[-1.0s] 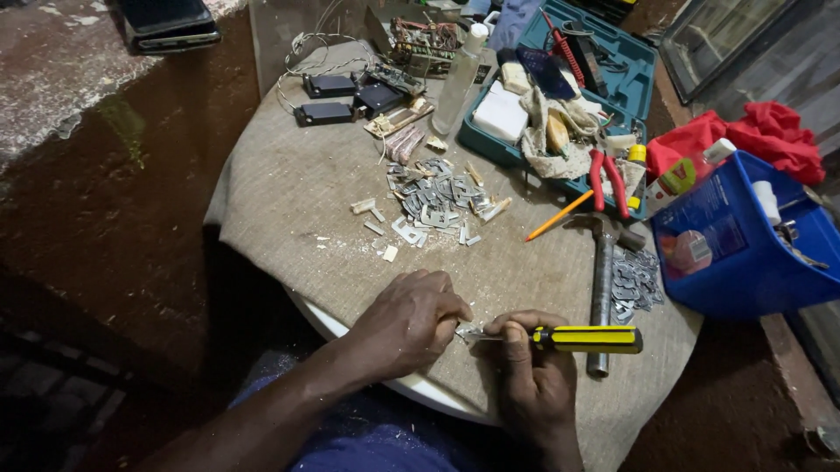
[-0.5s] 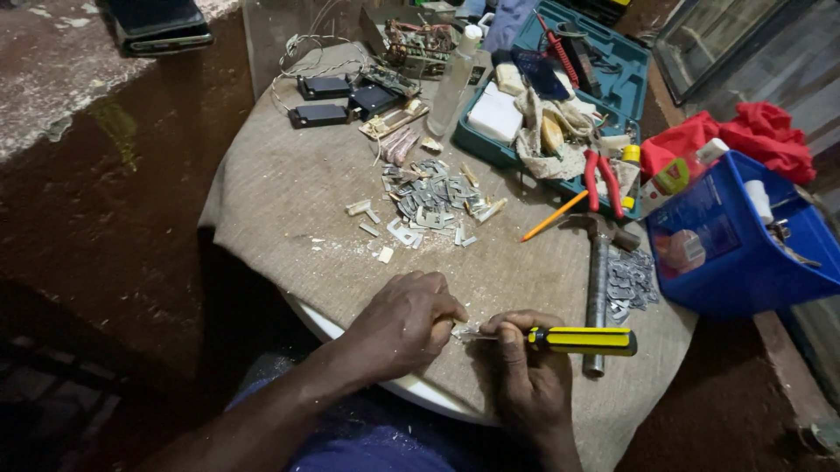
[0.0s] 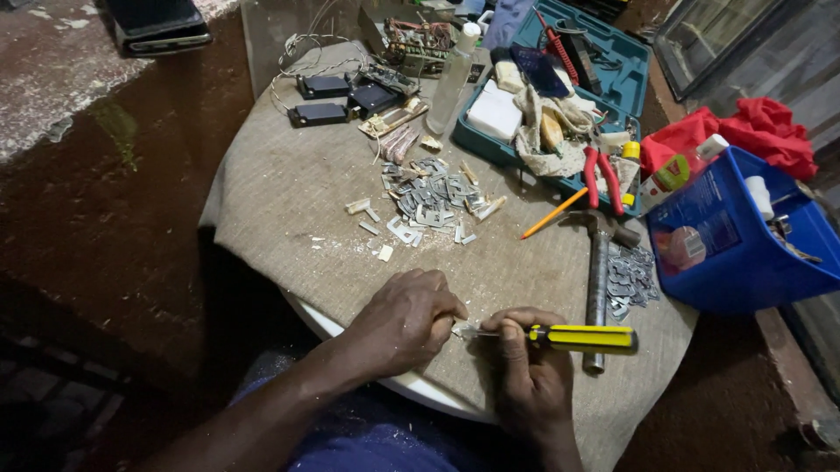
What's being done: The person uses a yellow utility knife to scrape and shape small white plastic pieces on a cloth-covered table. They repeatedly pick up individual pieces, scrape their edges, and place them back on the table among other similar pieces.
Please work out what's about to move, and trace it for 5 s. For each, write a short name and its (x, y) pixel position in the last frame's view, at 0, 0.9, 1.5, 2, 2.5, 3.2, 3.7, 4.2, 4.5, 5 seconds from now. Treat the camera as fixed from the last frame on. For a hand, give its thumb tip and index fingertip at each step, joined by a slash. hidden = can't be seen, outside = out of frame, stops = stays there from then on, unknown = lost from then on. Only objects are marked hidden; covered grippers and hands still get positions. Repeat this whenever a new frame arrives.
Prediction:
right hand: (507, 326)/(500, 325) (510, 317)/(493, 323) (503, 321)/(490, 325) (505, 320)/(495, 321) (519, 316)/(502, 321) (518, 316)/(503, 321) (520, 314)/(506, 318) (512, 312)/(502, 317) (506, 316)/(500, 319) (505, 318)/(491, 321)

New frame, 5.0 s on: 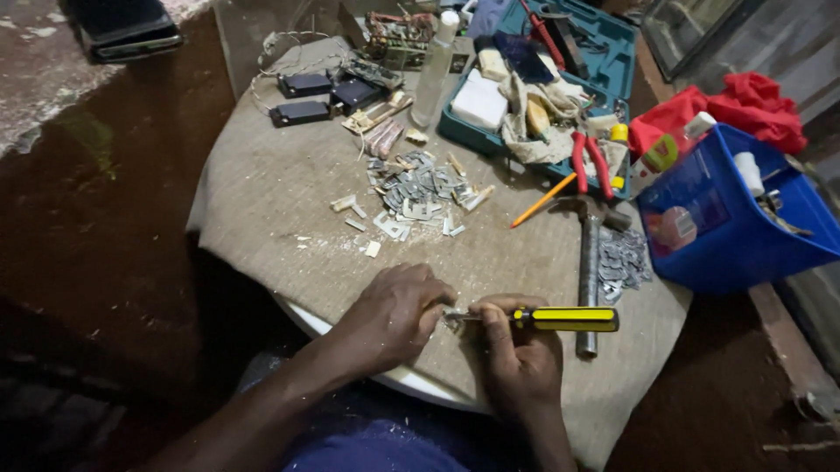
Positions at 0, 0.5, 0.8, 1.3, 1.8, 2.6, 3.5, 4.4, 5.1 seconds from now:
yellow and black screwdriver: (542, 317) (543, 324) (545, 328) (556, 329) (557, 330) (546, 323) (578, 319) (565, 316) (588, 319)
left hand: (437, 315)/(450, 311) (437, 315)/(453, 313) (438, 314)/(452, 312) (440, 311)/(453, 312) (438, 313)/(453, 310) (437, 313)/(452, 310) (442, 312)/(451, 313) (428, 319)/(438, 318) (453, 331)/(447, 321)
right hand: (493, 311)/(481, 314) (493, 315)/(486, 319) (495, 316)/(492, 316) (505, 313)/(499, 316) (504, 311)/(498, 314) (497, 310)/(493, 310) (544, 302)/(519, 321) (522, 301)/(493, 326) (551, 307)/(529, 311)

